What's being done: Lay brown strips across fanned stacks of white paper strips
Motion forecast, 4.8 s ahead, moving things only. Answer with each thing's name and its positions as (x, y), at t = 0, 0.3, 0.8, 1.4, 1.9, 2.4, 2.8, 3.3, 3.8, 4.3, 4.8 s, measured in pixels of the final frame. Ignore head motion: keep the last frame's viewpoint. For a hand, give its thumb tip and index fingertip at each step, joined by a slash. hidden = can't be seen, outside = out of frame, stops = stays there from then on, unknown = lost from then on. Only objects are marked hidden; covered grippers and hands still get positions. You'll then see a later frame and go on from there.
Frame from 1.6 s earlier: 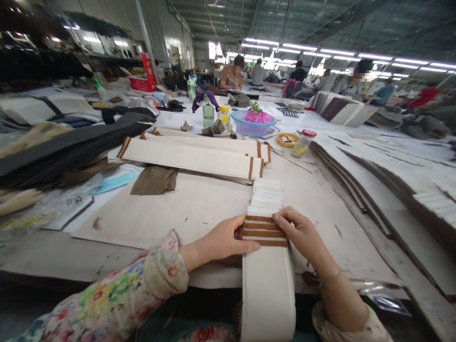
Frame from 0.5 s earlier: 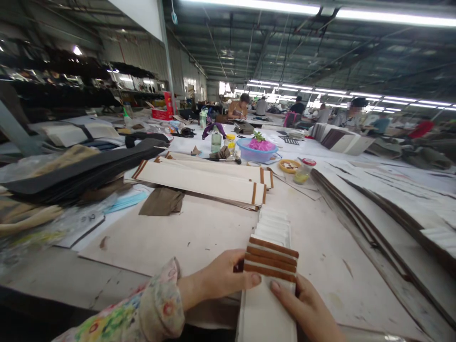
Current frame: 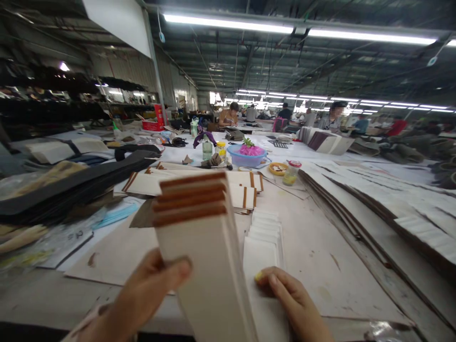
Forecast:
bunch of white strips with brown ends: (205, 266) (158, 192) (179, 183) (185, 185) stops
fanned stack of white strips: (264, 261) (264, 261) (264, 261) (264, 261) (264, 261) (264, 261) (267, 284) (267, 292) (269, 294) (267, 294) (264, 293)
left hand: (203, 282)/(216, 264) (38, 86)/(80, 98) (162, 189)/(163, 191) (228, 227)/(231, 223) (252, 250)/(251, 240) (269, 255)/(273, 226) (268, 261)/(279, 251) (272, 260)/(278, 256) (273, 266)/(278, 265) (268, 260)/(270, 256) (261, 260)/(261, 255)
right hand: (274, 276)/(261, 286) (267, 279)/(263, 295) (267, 281)/(264, 297) (262, 287)/(258, 290) (264, 297)/(262, 304) (265, 294)/(264, 303) (264, 296)/(263, 303) (264, 295)/(263, 300) (264, 297)/(263, 303) (272, 266)/(273, 250) (264, 262)/(261, 252)

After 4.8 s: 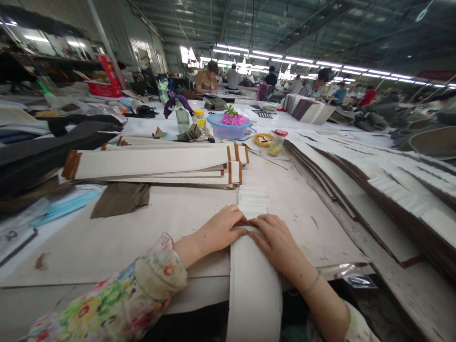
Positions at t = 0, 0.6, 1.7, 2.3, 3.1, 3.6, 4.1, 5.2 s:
fanned stack of white strips: (254, 271) (254, 274) (254, 272) (259, 272) (260, 268) (262, 267) (260, 274) (253, 268)
left hand: (248, 232)/(248, 227) (240, 234)/(240, 225) (242, 226)/(229, 232) (244, 222)/(237, 224) (256, 222)/(263, 220) (259, 229)/(260, 231) (253, 228)/(252, 221) (247, 229)/(240, 227)
right hand: (252, 233)/(248, 224) (252, 232)/(242, 224) (255, 238)/(249, 231) (259, 241)/(251, 234) (260, 243)/(251, 238) (259, 242)/(250, 238) (258, 232)/(256, 229) (253, 231)/(241, 221)

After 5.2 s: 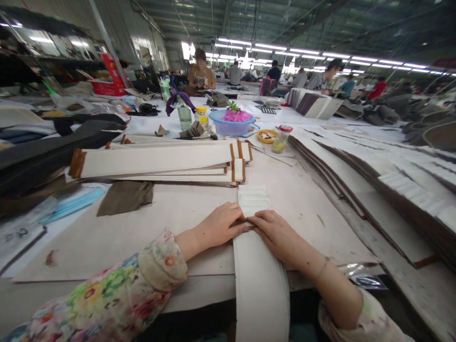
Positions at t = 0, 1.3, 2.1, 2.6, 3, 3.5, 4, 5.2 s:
left hand: (252, 229)/(244, 226) (245, 209)/(240, 212) (258, 214)/(269, 206) (260, 213)/(267, 214) (262, 219)/(264, 223) (257, 216)/(260, 212) (246, 216)/(249, 212) (231, 219)/(240, 219)
right hand: (258, 230)/(245, 221) (261, 231)/(254, 220) (263, 233)/(256, 229) (262, 233)/(256, 230) (263, 233)/(256, 230) (261, 225)/(262, 201) (257, 224)/(252, 211) (249, 221)/(245, 219)

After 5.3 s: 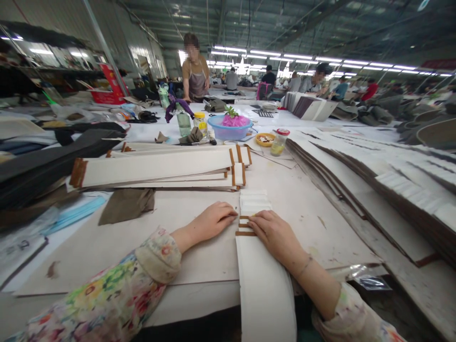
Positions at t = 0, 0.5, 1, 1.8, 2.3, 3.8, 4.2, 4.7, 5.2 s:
fanned stack of white strips: (261, 271) (259, 272) (257, 271) (257, 275) stops
left hand: (235, 217)/(239, 217) (243, 209)/(239, 212) (258, 209)/(259, 203) (258, 223)/(267, 220) (263, 228)/(266, 231) (246, 228)/(251, 228) (235, 233)/(250, 229) (227, 223)/(238, 227) (258, 217)/(254, 217)
right hand: (251, 224)/(247, 223) (250, 227)/(245, 226) (249, 236)/(243, 233) (257, 242)/(250, 239) (257, 243)/(252, 240) (261, 232)/(254, 232) (261, 235)/(253, 236) stops

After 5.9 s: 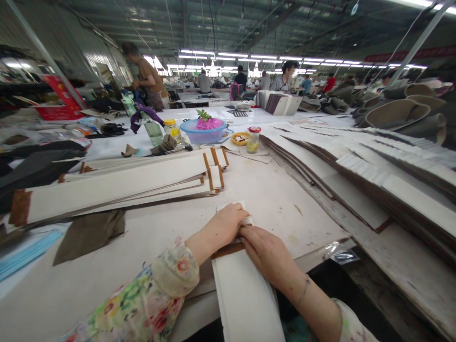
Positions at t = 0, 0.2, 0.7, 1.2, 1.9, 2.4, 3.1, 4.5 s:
left hand: (243, 222)/(249, 221) (244, 227)/(250, 227) (245, 227)/(251, 227) (226, 226)/(230, 222) (215, 236)/(227, 234) (242, 245)/(243, 233) (241, 246)/(241, 233) (218, 218)/(218, 220)
right hand: (246, 241)/(238, 240) (247, 241)/(239, 242) (247, 240)/(241, 243) (239, 227)/(234, 217) (234, 229)/(235, 234) (246, 217)/(240, 219) (244, 215)/(255, 224) (239, 234)/(231, 228)

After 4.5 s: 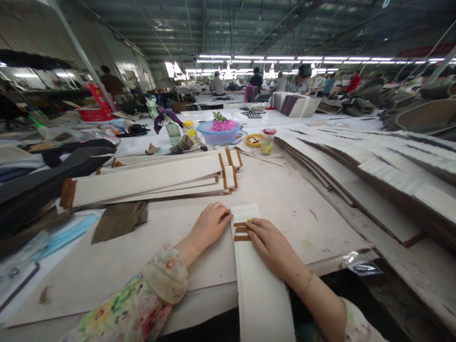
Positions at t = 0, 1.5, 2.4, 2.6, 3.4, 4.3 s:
left hand: (231, 216)/(230, 217) (252, 215)/(258, 216) (240, 219)/(243, 215) (236, 221)/(240, 215) (228, 228)/(236, 222) (248, 213)/(248, 210)
right hand: (251, 232)/(243, 226) (250, 233)/(246, 227) (252, 222)/(252, 222) (247, 221)/(246, 210) (246, 223)/(244, 226) (246, 221)/(250, 228)

